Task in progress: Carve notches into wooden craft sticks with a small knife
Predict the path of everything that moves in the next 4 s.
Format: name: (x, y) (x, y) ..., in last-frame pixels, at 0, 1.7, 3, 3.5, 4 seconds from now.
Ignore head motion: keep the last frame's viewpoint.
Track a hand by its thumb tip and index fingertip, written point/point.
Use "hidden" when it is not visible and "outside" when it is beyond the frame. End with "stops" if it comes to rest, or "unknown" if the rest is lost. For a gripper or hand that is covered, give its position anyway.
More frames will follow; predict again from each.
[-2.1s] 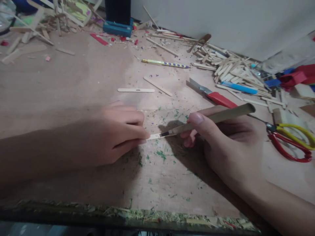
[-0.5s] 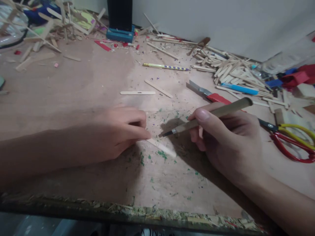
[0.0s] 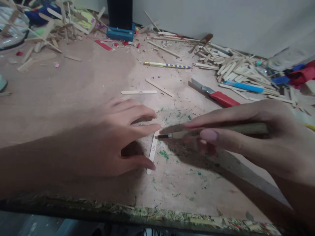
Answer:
wooden-handled carving knife: (199, 133) (202, 151) (201, 149) (191, 148) (192, 146)
left hand: (156, 161)/(158, 132) (156, 167)/(160, 130) (158, 170)/(160, 130) (156, 168)/(160, 130) (156, 167)/(162, 128)
right hand: (188, 133)/(183, 131) (190, 152)/(183, 142) (186, 151)/(181, 151) (183, 148)/(182, 143) (183, 139)/(182, 141)

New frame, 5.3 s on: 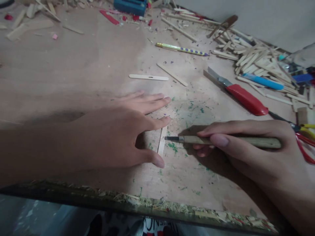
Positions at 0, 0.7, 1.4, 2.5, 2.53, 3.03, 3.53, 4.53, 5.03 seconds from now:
wooden-handled carving knife: (208, 140) (208, 139) (207, 140) (210, 141) (210, 141) (220, 137) (223, 140) (233, 150) (209, 147)
wooden craft stick: (162, 141) (162, 141) (162, 141) (161, 132) (162, 129) (166, 133) (168, 138) (167, 142) (164, 143)
left hand: (163, 162)/(169, 121) (162, 160)/(169, 122) (162, 161)/(170, 122) (153, 140)/(183, 109) (153, 137)/(183, 108) (149, 132)/(154, 141) (155, 128)/(148, 144) (147, 127)/(150, 146) (149, 127)/(153, 145)
right hand: (199, 130)/(199, 137) (200, 136)/(194, 135) (202, 135)/(196, 136) (205, 137)/(199, 140) (207, 137)/(200, 139) (218, 127)/(205, 133) unknown

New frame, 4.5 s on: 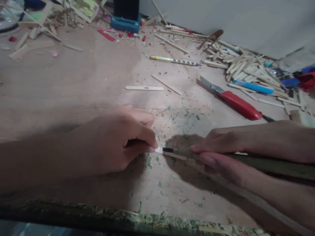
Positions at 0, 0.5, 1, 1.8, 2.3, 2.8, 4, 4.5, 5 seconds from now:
wooden-handled carving knife: (226, 159) (205, 155) (205, 151) (201, 152) (202, 152) (204, 155) (208, 150) (204, 149) (200, 147)
wooden craft stick: (164, 151) (162, 152) (166, 152) (164, 152) (164, 152) (163, 151) (161, 149) (162, 143) (158, 142)
left hand: (144, 137)/(148, 156) (146, 137)/(151, 154) (147, 139)/(151, 155) (148, 137)/(152, 155) (148, 138)/(152, 155) (146, 136)/(153, 153) (149, 139)/(153, 153) (157, 147)/(160, 147) (156, 156)/(170, 128)
right hand: (223, 171)/(192, 159) (196, 155)/(189, 156) (199, 145)/(193, 149) (195, 155)/(190, 151) (192, 150)/(187, 146) (193, 158)/(193, 151) (197, 150)/(193, 145) unknown

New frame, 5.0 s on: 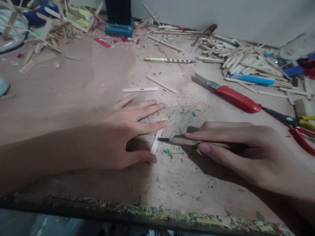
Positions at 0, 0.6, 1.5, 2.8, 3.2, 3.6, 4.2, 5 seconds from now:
left hand: (155, 154)/(167, 126) (157, 159)/(166, 125) (155, 158)/(168, 124) (158, 160)/(167, 125) (159, 159)/(167, 124) (159, 159)/(168, 124) (159, 160)/(168, 125) (157, 163)/(166, 123)
right hand: (196, 144)/(181, 141) (197, 148)/(179, 139) (191, 144)/(173, 139) (194, 141)/(175, 137) (196, 140)/(176, 137) (197, 140)/(177, 138) (193, 140)/(175, 137) (198, 143)/(179, 142)

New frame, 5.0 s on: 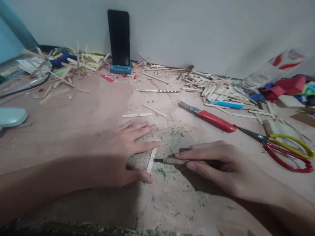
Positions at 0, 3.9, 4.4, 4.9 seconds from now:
wooden-handled carving knife: (182, 162) hidden (185, 149) (178, 152)
wooden craft stick: (152, 160) hidden (154, 155) (155, 154)

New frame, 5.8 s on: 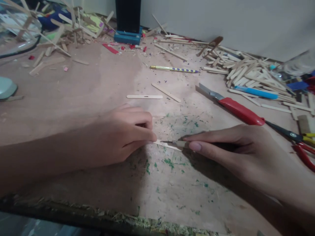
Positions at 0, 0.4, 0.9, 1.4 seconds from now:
wooden-handled carving knife: (189, 145) (196, 146) (199, 146) (193, 147)
wooden craft stick: (163, 144) (161, 147) (163, 148) (162, 151)
left hand: (151, 135)/(146, 148) (155, 149)/(152, 159) (163, 167)/(166, 133) (158, 166)/(170, 132)
right hand: (184, 141)/(180, 149) (192, 145)/(186, 147) (200, 150)/(185, 139) (197, 151)/(180, 141)

